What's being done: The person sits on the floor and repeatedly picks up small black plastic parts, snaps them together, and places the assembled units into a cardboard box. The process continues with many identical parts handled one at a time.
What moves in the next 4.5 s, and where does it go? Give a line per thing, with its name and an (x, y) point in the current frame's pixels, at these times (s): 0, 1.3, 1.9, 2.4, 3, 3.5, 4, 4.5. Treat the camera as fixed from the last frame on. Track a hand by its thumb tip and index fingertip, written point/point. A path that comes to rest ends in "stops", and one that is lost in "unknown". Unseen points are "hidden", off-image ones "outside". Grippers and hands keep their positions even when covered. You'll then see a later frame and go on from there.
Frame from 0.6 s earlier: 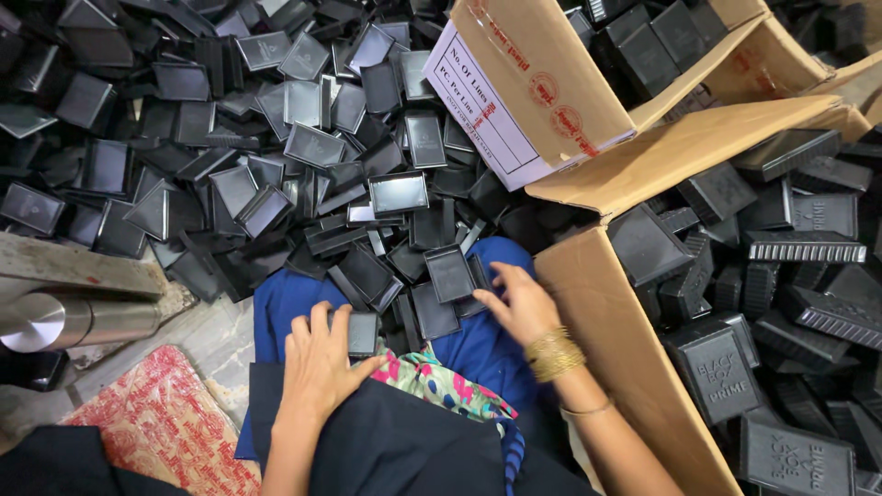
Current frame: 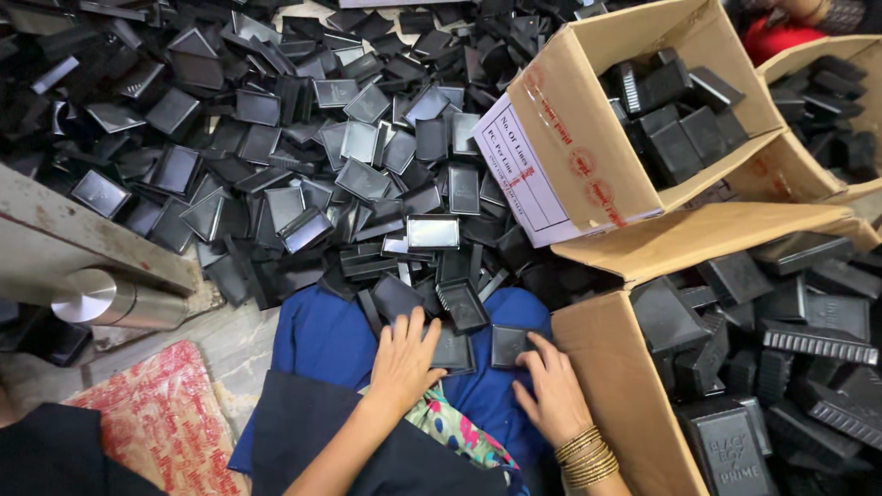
black plastic case half: (452, 350) (442, 331) (445, 345) (672, 70) hidden hidden hidden hidden
black plastic case lid: (511, 346) (453, 339) (452, 357) (681, 76) hidden hidden hidden hidden
black ribbed plastic case half: (463, 304) (463, 304) (463, 304) (463, 304) (477, 280) (400, 320) (403, 316) (418, 318)
black plastic case lid: hidden hidden hidden (450, 346) (450, 346) (450, 361) (508, 374) (505, 347)
left hand: (443, 374)/(438, 316) (421, 320)/(444, 294) (422, 314)/(403, 328) (358, 296)/(374, 288) (377, 295)/(378, 295) (376, 289)/(408, 268) (373, 290)/(407, 283) (413, 291)/(423, 281)
right hand: (516, 386)/(520, 362) (443, 376)/(461, 314) (446, 377)/(454, 341) (573, 211)/(599, 163) (483, 302)/(486, 292) (440, 371)/(442, 346) (513, 343)/(511, 337) (484, 376)/(513, 339)

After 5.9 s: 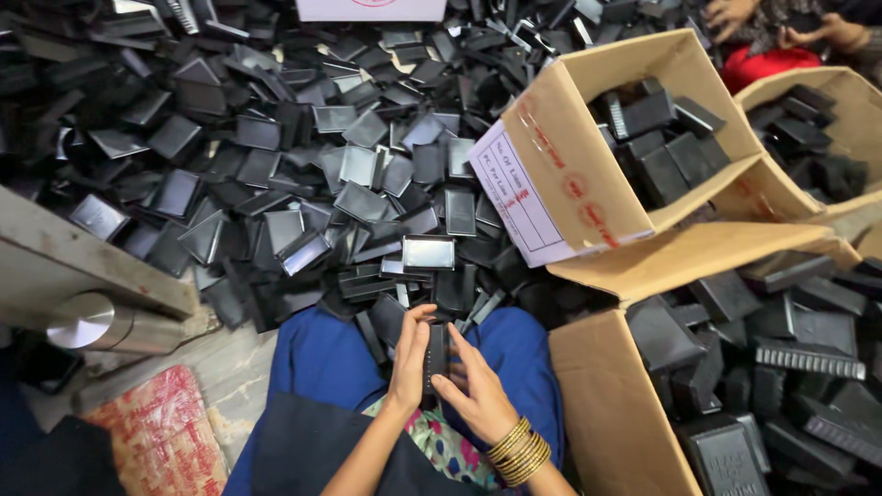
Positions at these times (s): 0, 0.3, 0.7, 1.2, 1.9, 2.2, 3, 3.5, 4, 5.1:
cardboard box with white label: (613, 149) (613, 149) (613, 149) (613, 149) (604, 135) (623, 172) (641, 174) (640, 171) (625, 166) (631, 168)
black ribbed plastic case half: (433, 355) (434, 349) (436, 374) (610, 126) hidden hidden hidden hidden hidden hidden
black plastic case lid: (441, 355) (440, 353) (439, 383) (615, 122) hidden hidden hidden hidden hidden hidden
flat black plastic piece: hidden hidden hidden hidden hidden hidden (466, 211) (476, 145) hidden hidden
left hand: (421, 323)/(434, 310) (421, 333)/(433, 312) (437, 342)/(412, 362) (393, 319)/(408, 315) (393, 325)/(398, 326) (427, 321)/(417, 284) (474, 236)/(458, 205) (471, 154)/(460, 120) (526, 121)/(527, 100) (471, 145)/(454, 150)
right hand: (435, 382)/(452, 328) (434, 387)/(452, 328) (440, 397)/(442, 368) (575, 200)/(678, 159) (632, 149)/(631, 110) (625, 221)/(622, 180) (610, 226)/(612, 204) (609, 227)/(609, 200) (621, 235)/(620, 203) (622, 240)/(622, 204)

